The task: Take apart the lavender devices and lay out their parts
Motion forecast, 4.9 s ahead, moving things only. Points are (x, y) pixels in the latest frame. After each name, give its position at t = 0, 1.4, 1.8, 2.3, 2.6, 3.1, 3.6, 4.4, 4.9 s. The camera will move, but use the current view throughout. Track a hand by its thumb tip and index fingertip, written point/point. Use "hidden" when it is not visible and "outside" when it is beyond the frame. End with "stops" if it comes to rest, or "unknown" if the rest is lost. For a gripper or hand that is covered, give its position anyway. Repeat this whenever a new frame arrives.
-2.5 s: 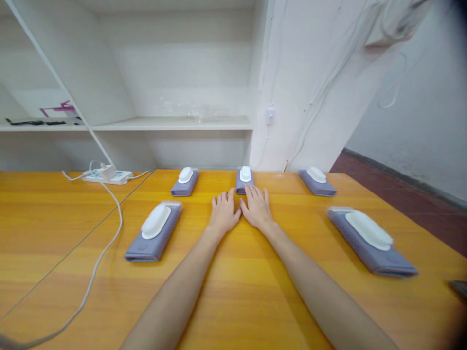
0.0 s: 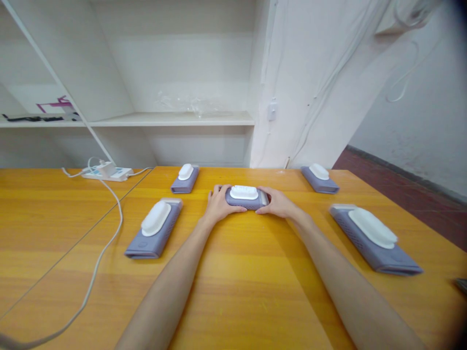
lavender device body: (246, 200) (236, 193) (238, 194) (238, 198) (240, 200) (242, 201) (242, 199) (243, 199) (241, 195)
white oval brush attachment: (244, 193) (234, 185) (235, 188) (237, 189) (239, 192) (240, 195) (240, 196) (241, 197) (238, 193)
small white roller head: hidden (251, 188) (252, 189) (258, 194) (260, 197) (260, 199) (260, 199) (262, 200) (263, 192)
lavender end cap with spring: (228, 197) (219, 192) (220, 193) (219, 194) (221, 196) (226, 200) (225, 198) (225, 198) (223, 195)
left hand: (244, 209)/(233, 187) (236, 200)/(222, 180) (238, 204)/(224, 186) (237, 207)/(226, 186) (238, 210)/(228, 187) (241, 213)/(234, 189) (242, 209)/(232, 184) (241, 211)/(233, 185) (240, 206)/(229, 181)
right hand: (258, 212)/(257, 187) (261, 197)/(266, 180) (260, 199)/(261, 184) (251, 208)/(255, 188) (251, 208)/(257, 189) (250, 212)/(255, 188) (248, 210)/(257, 188) (250, 212)/(258, 191) (252, 204)/(262, 181)

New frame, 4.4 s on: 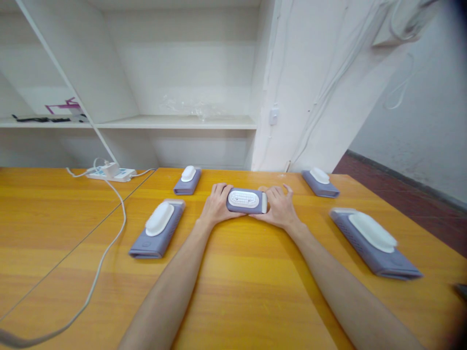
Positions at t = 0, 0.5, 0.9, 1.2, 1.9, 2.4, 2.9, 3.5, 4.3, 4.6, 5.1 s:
lavender device body: (245, 201) (244, 197) (242, 193) (241, 192) (241, 192) (242, 193) (242, 193) (242, 193) (243, 198) stops
white oval brush attachment: (244, 199) (241, 195) stops
small white roller head: (264, 202) (265, 195) (267, 191) (276, 187) (271, 188) (268, 192) stops
left hand: (244, 213)/(236, 188) (243, 208)/(232, 184) (243, 205)/(230, 183) (241, 203)/(227, 182) unknown
right hand: (252, 214)/(260, 194) (254, 206)/(265, 184) (265, 197)/(270, 184) (273, 191)/(282, 181) (271, 192)/(274, 188) (270, 195)/(268, 189) (269, 196)/(267, 190) (266, 199)/(266, 190) (263, 197)/(262, 186) (252, 205)/(256, 189) (248, 210)/(252, 191)

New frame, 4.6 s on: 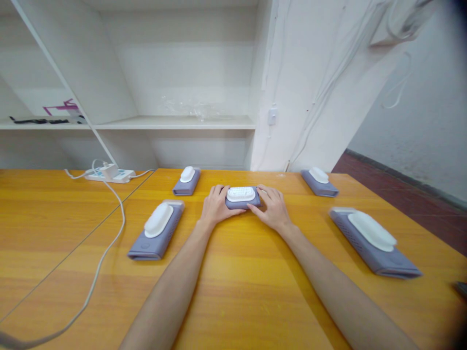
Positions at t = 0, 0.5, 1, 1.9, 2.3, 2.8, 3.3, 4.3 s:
lavender end cap with spring: (226, 199) (226, 200) (227, 202) (230, 202) (244, 200) (262, 198) (261, 201) (258, 204)
left hand: (244, 211)/(232, 187) (243, 210)/(231, 191) (246, 212)/(233, 197) (246, 209)/(234, 193) (247, 207)/(233, 190) (246, 210)/(234, 193) (243, 208)/(235, 193) (236, 196)/(234, 190)

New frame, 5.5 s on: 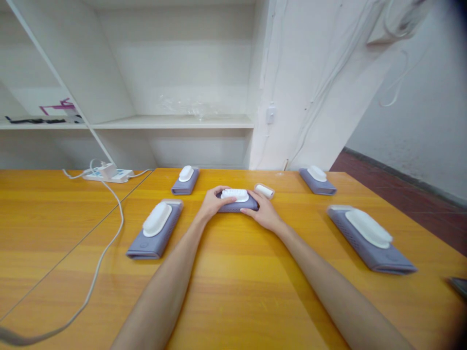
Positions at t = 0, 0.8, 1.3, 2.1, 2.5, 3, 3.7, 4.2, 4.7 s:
lavender device body: (239, 204) (239, 204) (239, 203) (239, 204) (240, 203) (242, 204) (233, 192) (233, 190) (238, 198)
white oval brush attachment: (235, 195) (235, 195) (235, 194) (234, 195) (233, 191) (241, 195) (253, 193) stops
lavender end cap with spring: (256, 203) (256, 202) (256, 202) (256, 202) (256, 202) (258, 203) hidden hidden (242, 215)
left hand: (236, 200)/(232, 190) (236, 198)/(232, 190) (236, 195)/(232, 188) (239, 201)/(232, 187) (238, 195)/(230, 186) (244, 202)/(236, 186) (235, 193)/(228, 192) (235, 193)/(228, 191) (240, 201)/(240, 199)
right hand: (242, 210)/(246, 190) (242, 209)/(246, 190) (243, 207)/(246, 190) (244, 207)/(246, 191) (243, 208)/(246, 190) (244, 205)/(247, 189) (253, 199)/(259, 193) (256, 202)/(257, 196) (257, 200)/(255, 197)

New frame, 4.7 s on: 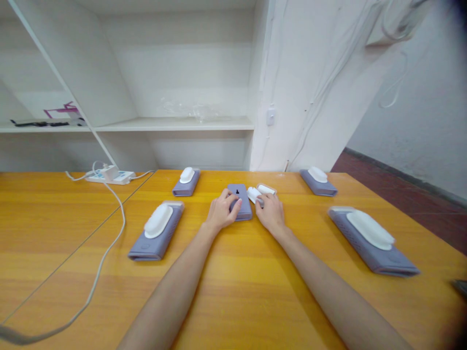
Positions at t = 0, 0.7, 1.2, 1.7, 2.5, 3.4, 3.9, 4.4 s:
lavender end cap with spring: (243, 217) (241, 218) (240, 213) (238, 213) (240, 214) (242, 212) (247, 208) (249, 203)
left hand: (241, 203)/(241, 201) (236, 196)/(233, 186) (240, 199)/(224, 178) (234, 197)/(234, 187) (227, 186)/(237, 187) (235, 184)/(241, 179) (246, 191)/(235, 182) (226, 189)/(217, 193)
right hand: (257, 201)/(255, 199) (242, 208)/(245, 200) (239, 210)/(248, 189) (239, 211)/(241, 200) (240, 217)/(241, 201) (241, 215)/(241, 204) (242, 212)/(245, 202) (243, 210)/(247, 199)

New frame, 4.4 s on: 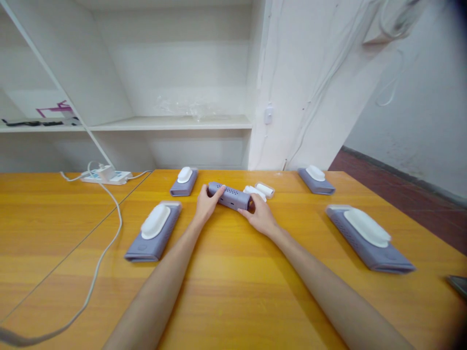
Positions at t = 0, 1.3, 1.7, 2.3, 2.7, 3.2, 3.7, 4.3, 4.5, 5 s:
lavender device body: (228, 196) (228, 194) (226, 194) (225, 193) (219, 190) (213, 190) (202, 188) (215, 191) (222, 192) (222, 191)
lavender end cap with spring: (247, 202) (248, 204) (245, 205) (244, 205) (245, 203) (250, 199) (268, 191) stops
left hand: (223, 189)/(215, 193) (230, 192)/(217, 185) (227, 189)/(216, 184) (225, 188)/(215, 186) (221, 187)/(212, 187) (212, 185)/(203, 187) (198, 184)/(190, 188) (218, 186)/(204, 183) (230, 191)/(214, 182) (230, 193)/(217, 182)
right hand: (241, 209)/(244, 198) (247, 209)/(247, 197) (244, 209)/(246, 199) (242, 209)/(246, 203) (243, 206)/(250, 202) (249, 204)/(252, 193) (263, 193)/(271, 189) (262, 192)/(269, 189) stops

